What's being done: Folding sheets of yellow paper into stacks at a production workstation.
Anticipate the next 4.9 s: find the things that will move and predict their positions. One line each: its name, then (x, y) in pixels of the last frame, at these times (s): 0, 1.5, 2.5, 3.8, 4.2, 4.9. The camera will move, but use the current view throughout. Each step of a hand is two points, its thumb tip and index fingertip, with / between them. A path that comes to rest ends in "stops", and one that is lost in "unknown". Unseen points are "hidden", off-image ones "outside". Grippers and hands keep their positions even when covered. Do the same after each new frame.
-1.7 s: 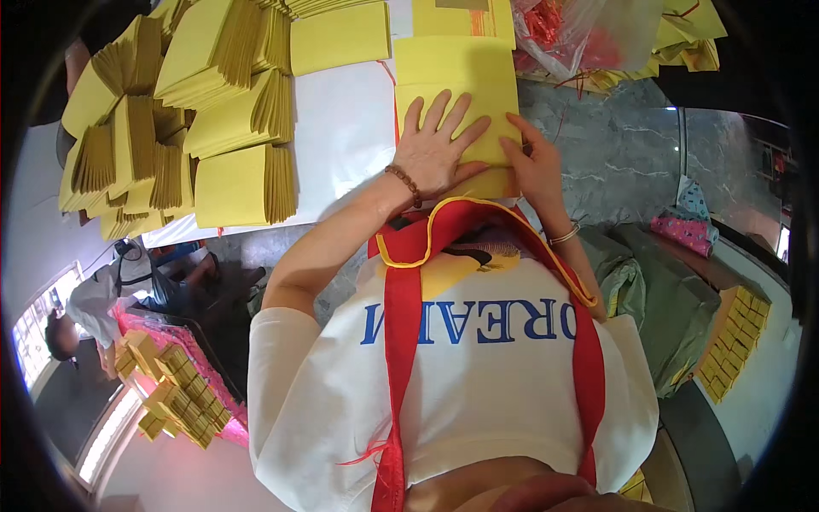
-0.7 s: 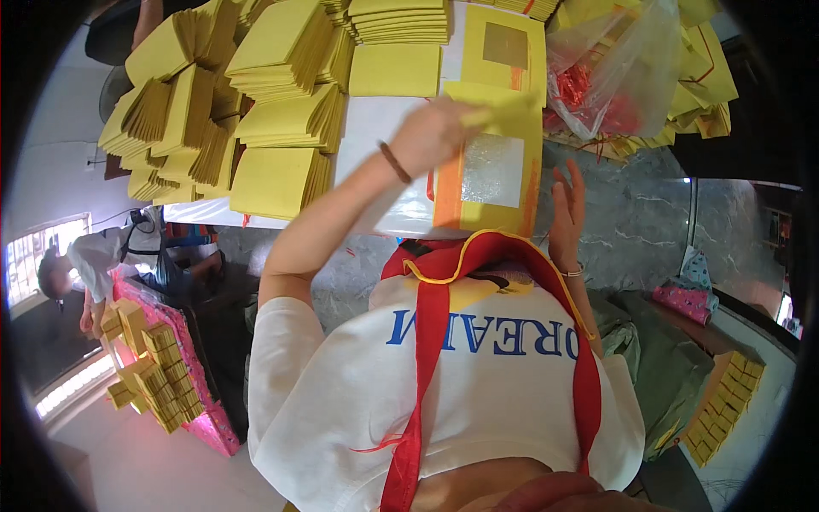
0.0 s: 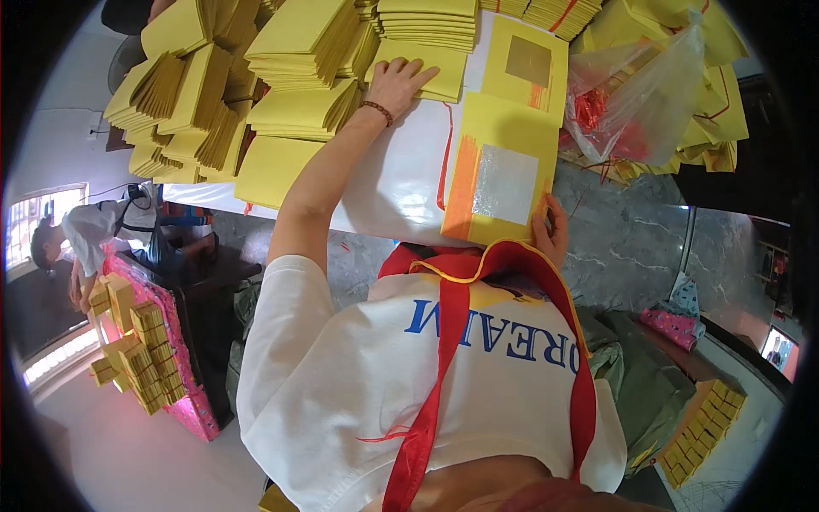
left hand: (413, 86)/(435, 68) (466, 238)/(478, 218) (471, 208)/(468, 208) (456, 206)/(466, 196) (463, 166)/(460, 171) (465, 158)/(452, 160)
right hand: (536, 216)/(545, 198) (533, 216)/(528, 209) (557, 208)/(532, 204) (519, 233)/(523, 216) (533, 199)/(542, 182) (532, 193)/(540, 177)

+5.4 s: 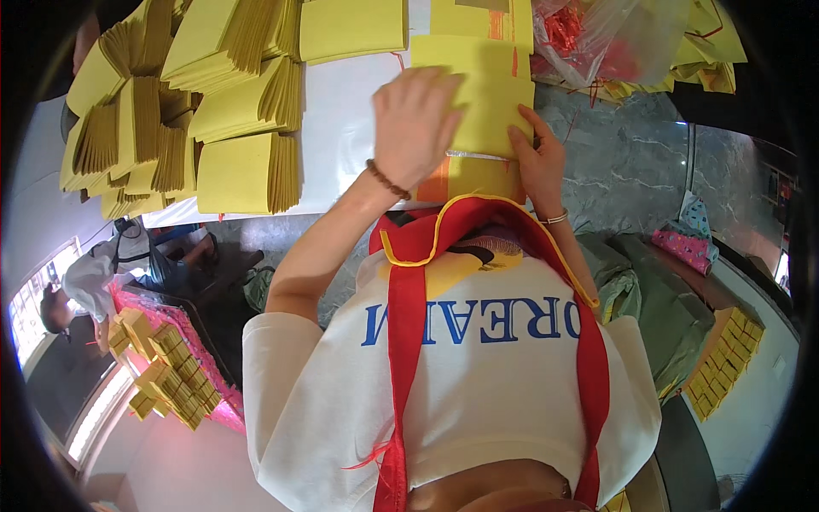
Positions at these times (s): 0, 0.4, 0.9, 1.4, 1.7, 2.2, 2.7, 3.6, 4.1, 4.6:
yellow paper sheets with silver foil: (473, 113) (477, 112) (469, 114) (344, 10) (342, 23) (345, 26) (364, 56) stops
left hand: (457, 114)/(443, 73) (491, 137)/(490, 85) (473, 152)/(495, 116) (352, 27)/outside (357, 44)/(370, 17) (356, 54)/(371, 17) (407, 122)/(412, 88) (455, 189)/(462, 159) (456, 169)/(458, 160) (455, 178)/(476, 167)
right hand: (512, 130)/(519, 110) (505, 156)/(516, 123) (523, 155)/(523, 126) (560, 139)/(556, 127) (551, 140)/(547, 129) (550, 136)/(545, 125) (535, 142)/(538, 121) (532, 145)/(529, 129) (546, 148)/(520, 135) (558, 151)/(528, 128)

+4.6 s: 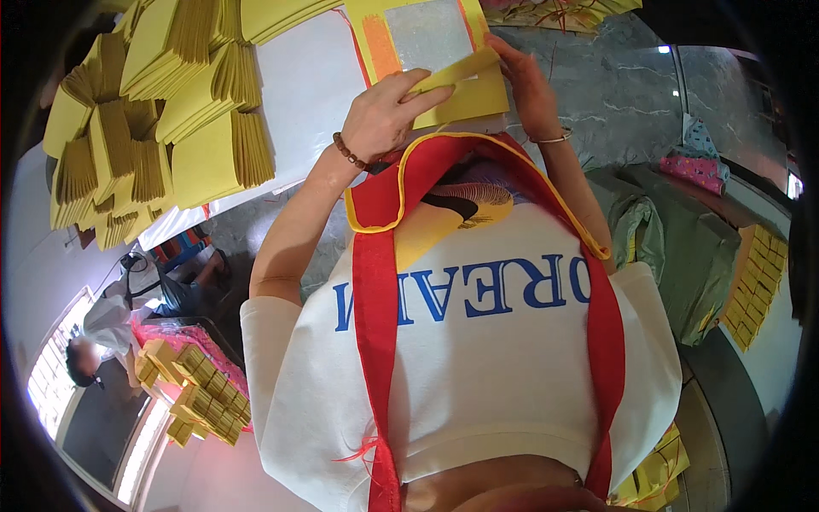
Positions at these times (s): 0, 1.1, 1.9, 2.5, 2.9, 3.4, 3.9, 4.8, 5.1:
left hand: (422, 104)/(440, 85) (431, 125)/(449, 100) (418, 95)/(420, 91) (423, 100)/(422, 97) (422, 101)/(423, 98) (421, 100)/(421, 97) (422, 103)/(425, 100) (372, 75)/(389, 55) (364, 68)/(384, 47)
right hand: (527, 55)/(489, 41) (531, 50)/(490, 42) (527, 50)/(488, 43) (525, 51)/(488, 40) (523, 50)/(488, 41) (524, 50)/(488, 41) (525, 50)/(491, 41) (490, 65)/(490, 47) (494, 55)/(483, 39)

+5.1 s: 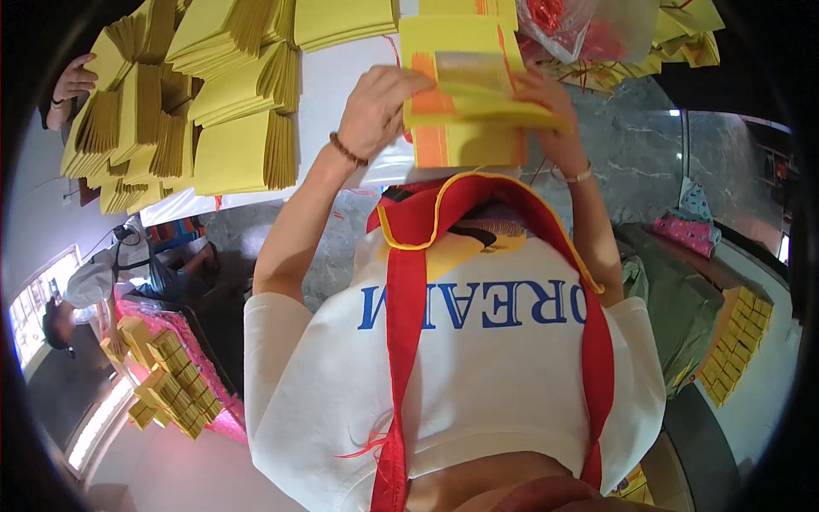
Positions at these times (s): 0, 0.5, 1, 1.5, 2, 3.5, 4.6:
yellow paper sheets with silver foil: (466, 81) (469, 95) (463, 90) (465, 86) (460, 82) (345, 11) (348, 11)
left hand: (405, 100)/(428, 84) (417, 128)/(420, 121) (415, 113)/(390, 74) (469, 103)/(469, 58) (476, 130)/(479, 77) (345, 43)/(367, 4) (454, 166)/(464, 141)
right hand: (523, 110)/(516, 94) (507, 150)/(501, 131) (509, 118)/(508, 97) (506, 118)/(507, 99) (474, 146)/(484, 104) (543, 111)/(535, 99) (512, 124)/(513, 107)

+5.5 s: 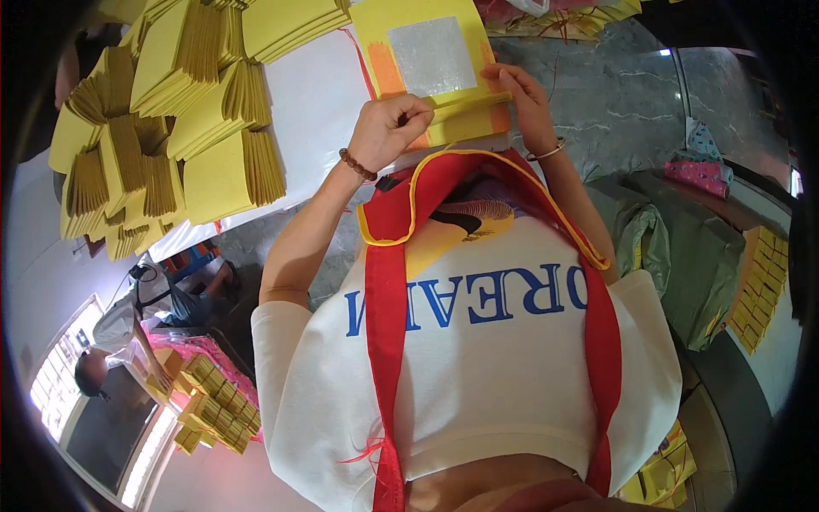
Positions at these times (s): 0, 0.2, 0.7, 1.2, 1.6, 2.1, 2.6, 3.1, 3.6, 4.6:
left hand: (426, 118)/(423, 119) (421, 111)/(420, 114) (421, 114)/(419, 116) (419, 114)/(418, 115) (420, 116)/(419, 113) (443, 144)/(463, 116) (441, 139)/(459, 113) (436, 122)/(438, 118) stops
right hand: (503, 73)/(487, 68) (507, 73)/(488, 67) (494, 99)/(486, 73) (498, 100)/(487, 71) (497, 97)/(485, 73) (496, 87)/(485, 74) (496, 88)/(485, 78) (502, 79)/(487, 74) stops

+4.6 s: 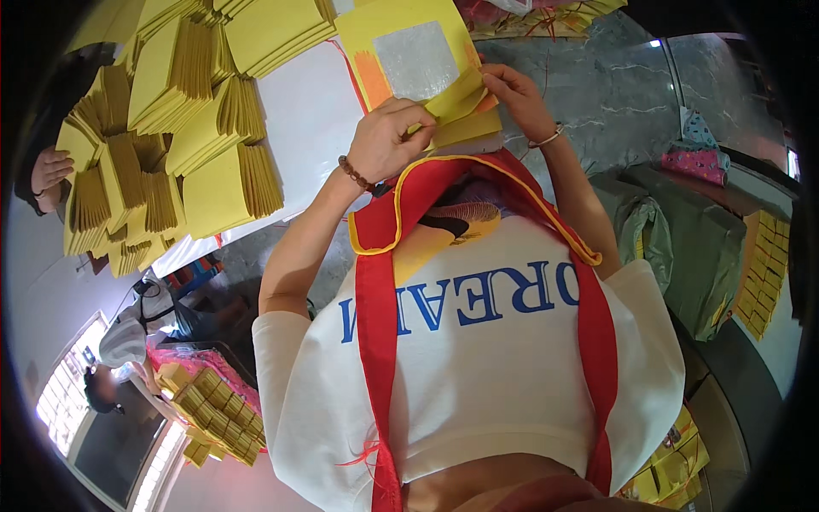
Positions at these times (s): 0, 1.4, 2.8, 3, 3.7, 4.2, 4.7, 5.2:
yellow paper sheets with silver foil: (415, 61) (412, 63) (412, 61) (414, 63) (423, 84) (416, 70) stops
left hand: (427, 132)/(427, 126) (435, 147)/(439, 123) (414, 137)/(417, 94) (403, 136)/(402, 98) (383, 141)/(399, 121) (374, 82)/(377, 90) (377, 78)/(370, 90) (413, 74)/(401, 45)
right hand: (485, 79)/(473, 75) (483, 78)/(473, 78) (480, 98)/(478, 86) (480, 97)/(479, 87) (480, 116)/(469, 99) (462, 77)/(458, 52) stops

